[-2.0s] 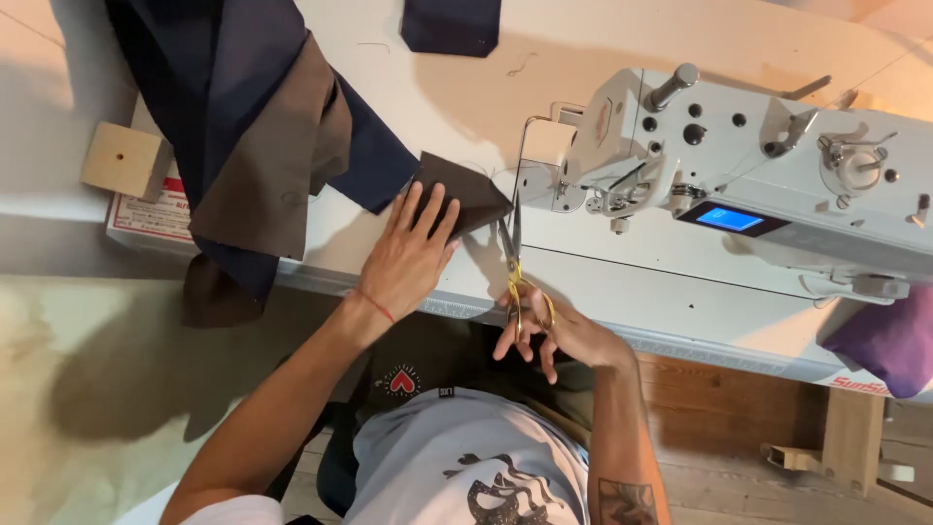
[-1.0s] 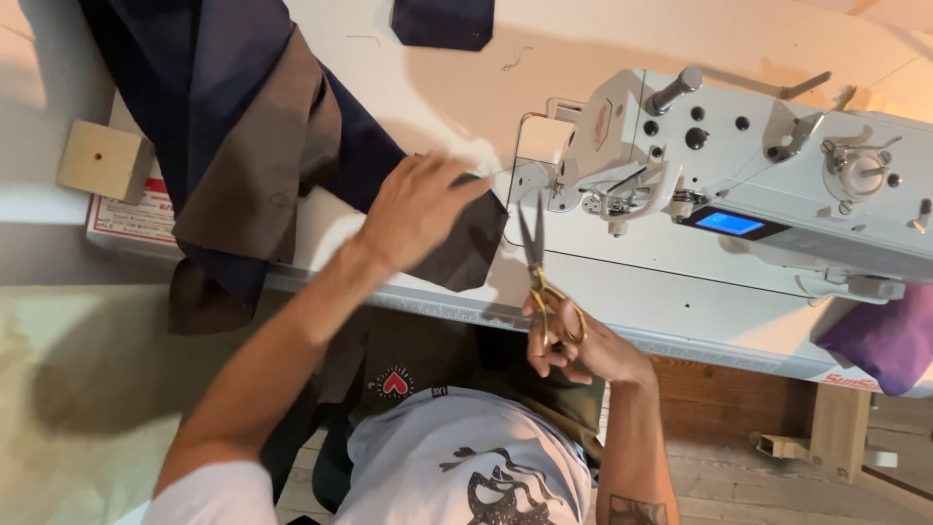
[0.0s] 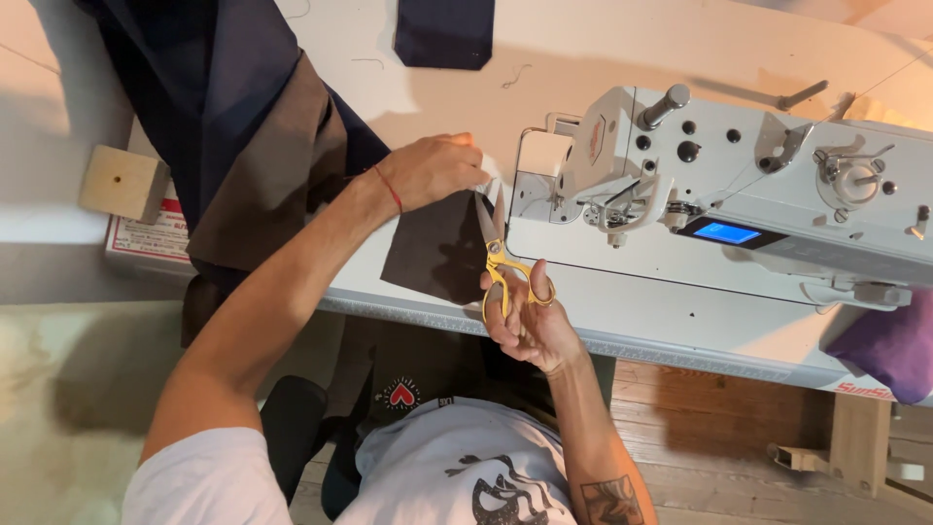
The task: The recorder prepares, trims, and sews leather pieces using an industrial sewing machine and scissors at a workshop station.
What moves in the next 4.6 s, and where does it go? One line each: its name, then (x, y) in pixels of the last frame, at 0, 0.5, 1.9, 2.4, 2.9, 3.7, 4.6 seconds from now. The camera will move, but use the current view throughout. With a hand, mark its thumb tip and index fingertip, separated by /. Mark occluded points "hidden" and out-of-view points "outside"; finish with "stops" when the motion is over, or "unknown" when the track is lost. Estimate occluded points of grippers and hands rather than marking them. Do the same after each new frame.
gold-handled scissors: (497, 255) (492, 254) (616, 328) (710, 313) (716, 279) stops
small dark brown fabric piece: (437, 248) (443, 244) (454, 261) stops
left hand: (476, 185)/(482, 182) (474, 185)/(475, 176) (506, 167)/(520, 118) (535, 212)/(527, 207) (532, 149)/(527, 147) (545, 173)/(551, 156) (549, 235)/(553, 232)
right hand: (548, 260)/(484, 286) (531, 260)/(474, 281) (655, 372)/(587, 363) (682, 321)/(690, 317) (586, 242)/(606, 227) (559, 231)/(563, 225) (568, 246)/(572, 237)

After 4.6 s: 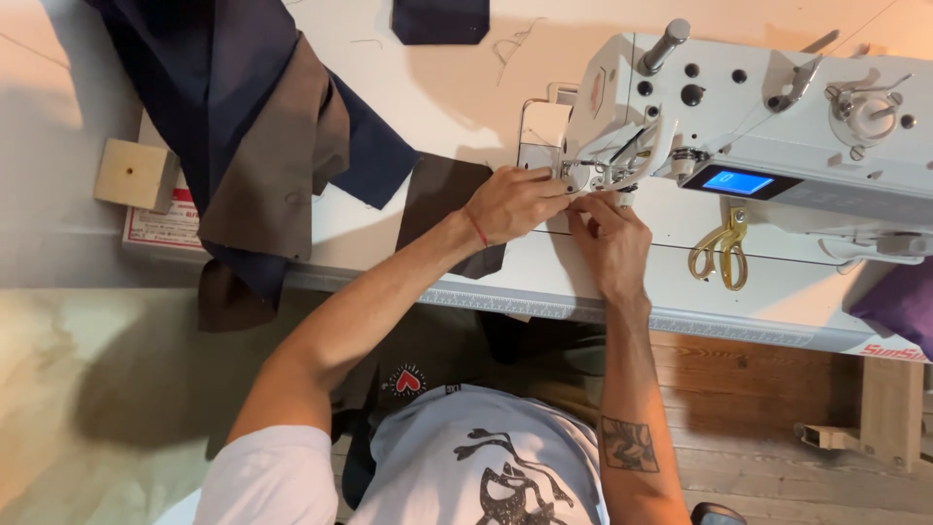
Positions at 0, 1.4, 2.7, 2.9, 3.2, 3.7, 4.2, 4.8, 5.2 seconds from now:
small dark brown fabric piece: (449, 207) (449, 207) (449, 207) (449, 207) (449, 207) (449, 207) (465, 238) stops
left hand: (555, 204)/(558, 201) (551, 143)/(539, 134) (545, 130)/(536, 126) (539, 115)/(539, 112) (564, 91)/(562, 86) (489, 190)/(502, 179) (505, 269)/(503, 205) (504, 307)/(504, 197) (505, 286)/(506, 192)
right hand: (574, 213)/(578, 204) (571, 199)/(577, 185) (600, 192)/(600, 178) (615, 186)/(615, 172) (633, 168)/(631, 154) (630, 197)/(635, 180) (510, 280)/(541, 242) (513, 274)/(518, 267) (717, 234)/(736, 199)

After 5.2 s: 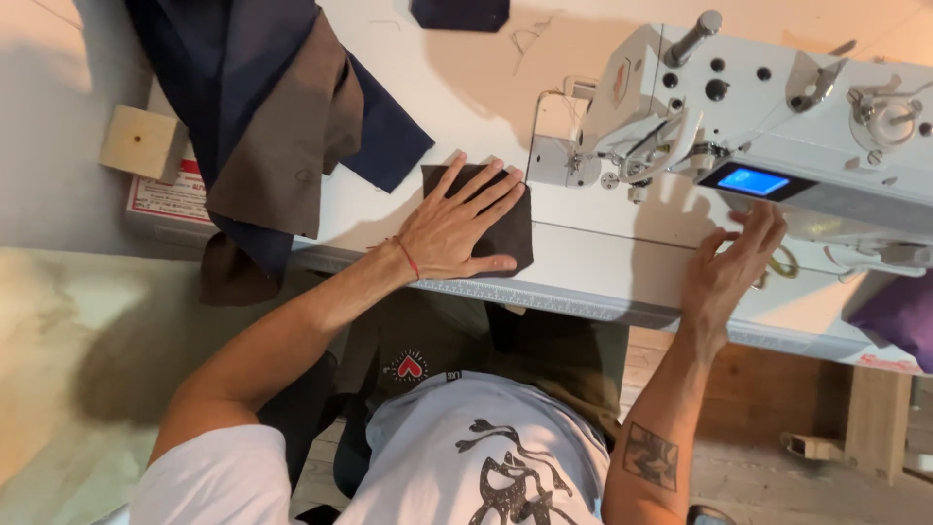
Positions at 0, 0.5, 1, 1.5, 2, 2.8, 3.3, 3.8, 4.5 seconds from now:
small dark brown fabric piece: (480, 222) (480, 229) (534, 239) (543, 243) (542, 267) (530, 269) (534, 266) (538, 265) (520, 246)
left hand: (513, 275)/(518, 181) (526, 195)/(526, 186) (554, 235)/(566, 219) (555, 253)/(559, 203) (527, 297)/(499, 279) (562, 234)/(558, 224) (550, 230)/(564, 227) (530, 256)/(554, 222) (527, 224)/(560, 218)
right hand: (727, 232)/(749, 197) (538, 225)/(553, 210) (579, 227)/(589, 220) (567, 277)/(616, 217) (572, 257)/(593, 240) (565, 255)/(587, 238) (575, 255)/(580, 243) (571, 272)/(573, 251) (575, 270)/(571, 243)

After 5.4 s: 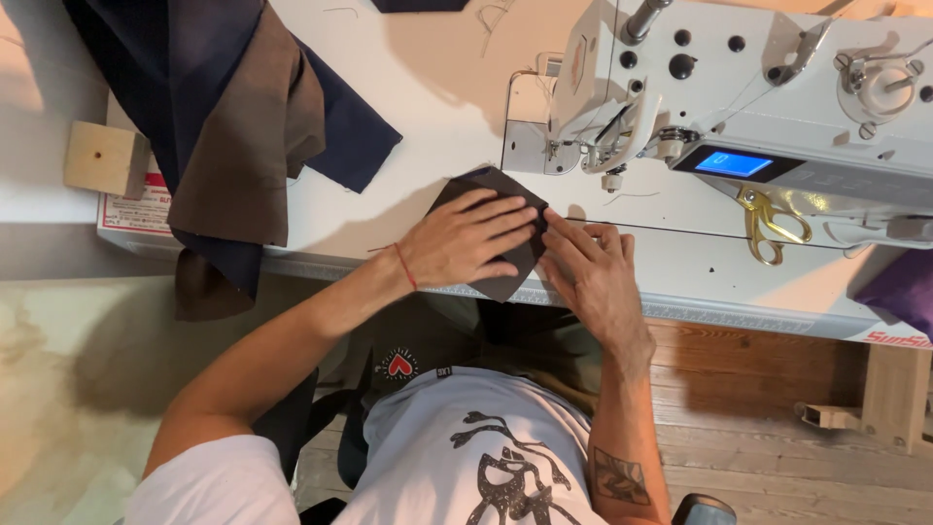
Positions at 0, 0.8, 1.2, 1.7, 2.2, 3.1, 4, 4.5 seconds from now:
small dark brown fabric piece: (487, 232) (480, 237) (480, 235) (479, 234) (479, 228) (482, 222) (485, 169) (485, 166)
left hand: (513, 276)/(525, 228) (508, 282)/(531, 233) (504, 279)/(530, 236) (508, 287)/(528, 234) (501, 282)/(535, 232) (514, 281)/(536, 227) (516, 249)/(543, 180) (514, 248)/(543, 176)
right hand: (543, 265)/(545, 235) (536, 275)/(541, 224) (542, 272)/(543, 232) (535, 267)/(537, 235) (531, 271)/(541, 216) (554, 249)/(548, 220) (558, 196)/(559, 163) (557, 193)/(557, 158)

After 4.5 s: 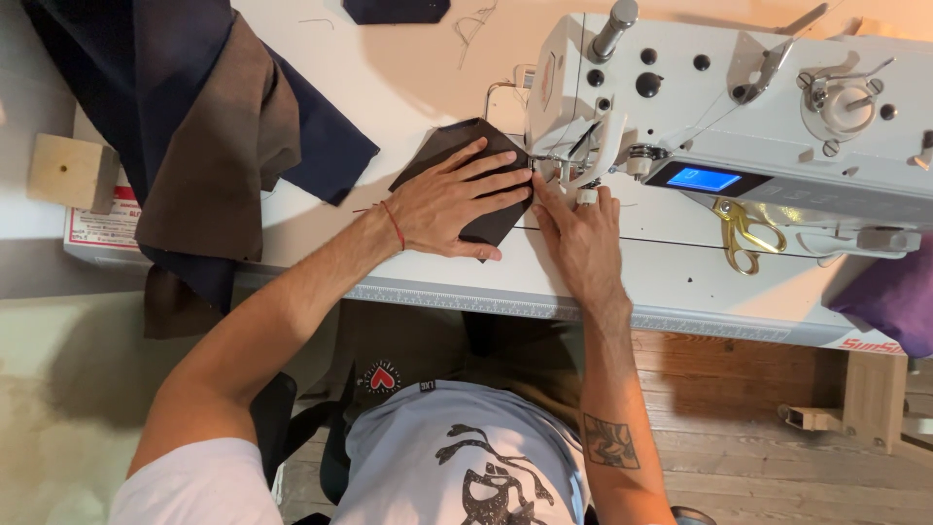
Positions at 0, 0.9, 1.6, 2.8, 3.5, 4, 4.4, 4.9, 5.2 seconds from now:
left hand: (497, 264)/(524, 192) (497, 273)/(523, 199) (497, 273)/(522, 200) (496, 274)/(524, 202) (500, 274)/(526, 209) (496, 243)/(520, 218) (491, 235)/(516, 211) (498, 234)/(517, 210) (493, 228)/(521, 207)
right hand: (538, 208)/(538, 174) (593, 189)/(583, 167) (737, 243)/(757, 230) (736, 260)/(763, 239) (629, 250)/(632, 233) (540, 231)/(535, 202) (542, 229)/(537, 197) (544, 225)/(539, 194) (546, 219)/(540, 189)

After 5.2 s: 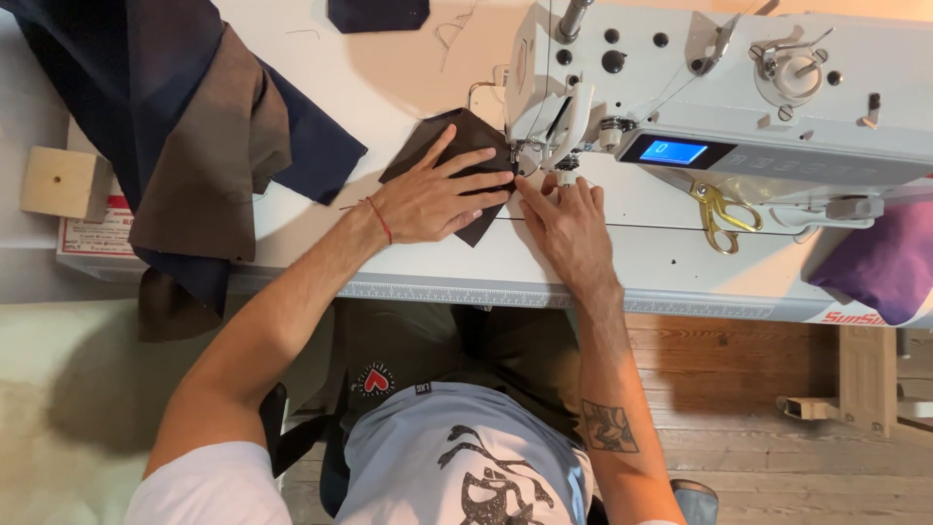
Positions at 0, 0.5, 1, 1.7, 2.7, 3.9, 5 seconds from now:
small dark brown fabric piece: (452, 174) (451, 170) (450, 168) (450, 163) (450, 155) (451, 166) (453, 151)
left hand: (480, 218)/(505, 196) (478, 215)/(505, 197) (477, 210)/(501, 196) (475, 205)/(499, 189) (471, 194)/(504, 180) (498, 187)/(502, 149) (507, 183)/(509, 140)
right hand: (530, 205)/(522, 176) (528, 203)/(520, 173) (526, 207)/(519, 176) (523, 201)/(521, 170) (722, 240)/(768, 213) (593, 191)/(605, 164) unknown

